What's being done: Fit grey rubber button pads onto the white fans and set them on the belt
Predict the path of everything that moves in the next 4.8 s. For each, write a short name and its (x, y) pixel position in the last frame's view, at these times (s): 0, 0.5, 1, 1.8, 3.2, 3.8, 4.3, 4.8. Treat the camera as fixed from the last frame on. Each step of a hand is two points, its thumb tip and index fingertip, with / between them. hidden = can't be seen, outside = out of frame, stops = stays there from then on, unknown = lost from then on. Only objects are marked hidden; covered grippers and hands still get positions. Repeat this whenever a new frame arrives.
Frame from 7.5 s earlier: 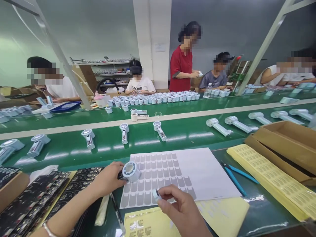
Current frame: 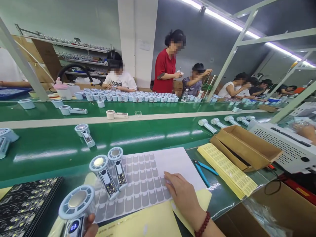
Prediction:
pale blue handheld fan: hidden hidden hidden outside outside outside (87, 235) (93, 214)
grey rubber pad: hidden hidden (156, 190) outside hidden hidden hidden hidden
right hand: (169, 183)/(162, 174) (167, 182)/(163, 172) (161, 189)/(162, 174) outside/(94, 225) (151, 229)/(146, 232) (126, 235)/outside outside (104, 234)/outside

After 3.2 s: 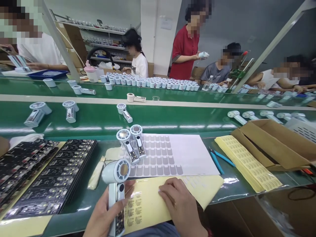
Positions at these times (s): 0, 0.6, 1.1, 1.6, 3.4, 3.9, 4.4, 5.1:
pale blue handheld fan: (117, 194) (116, 194) (120, 176) (124, 165) hidden (109, 116) stops
pale blue handheld fan: (124, 112) (124, 112) (124, 112) (124, 112) (117, 119) (109, 191) (106, 192) (111, 187)
grey rubber pad: hidden hidden hidden hidden hidden (113, 218) (109, 212) hidden
left hand: (130, 191)/(128, 181) (129, 192)/(128, 181) (118, 166)/(126, 163) (120, 158)/(123, 154) (111, 121)/(121, 124) (119, 171)/(115, 173) (120, 167)/(112, 176) (120, 172)/(118, 173)
right hand: (163, 191)/(159, 192) (144, 190)/(140, 194) (130, 196)/(132, 198) (130, 182)/(128, 186) (185, 169)/(181, 163) (121, 216)/(123, 184) (115, 213)/(117, 180) (122, 201)/(143, 157)

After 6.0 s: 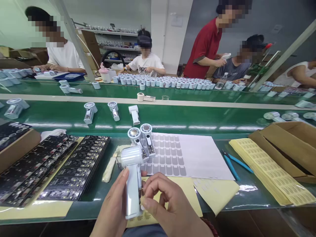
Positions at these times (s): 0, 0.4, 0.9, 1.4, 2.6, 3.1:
pale blue handheld fan: (133, 181) (135, 172) (144, 120) (157, 112) (165, 112) (165, 112)
pale blue handheld fan: (114, 110) (114, 110) (114, 110) (114, 110) (119, 177) (118, 185)
grey rubber pad: hidden hidden hidden hidden (135, 199) (119, 204)
left hand: (129, 169)/(139, 168) (128, 161)/(136, 157) (150, 124)/(150, 118) (157, 105)/(155, 105) (125, 167)/(128, 162) (128, 166)/(124, 169)
right hand: (143, 204)/(146, 204) (141, 189)/(142, 192) (181, 154)/(179, 143) (181, 142)/(177, 131) (140, 194)/(143, 165) (125, 204)/(132, 164)

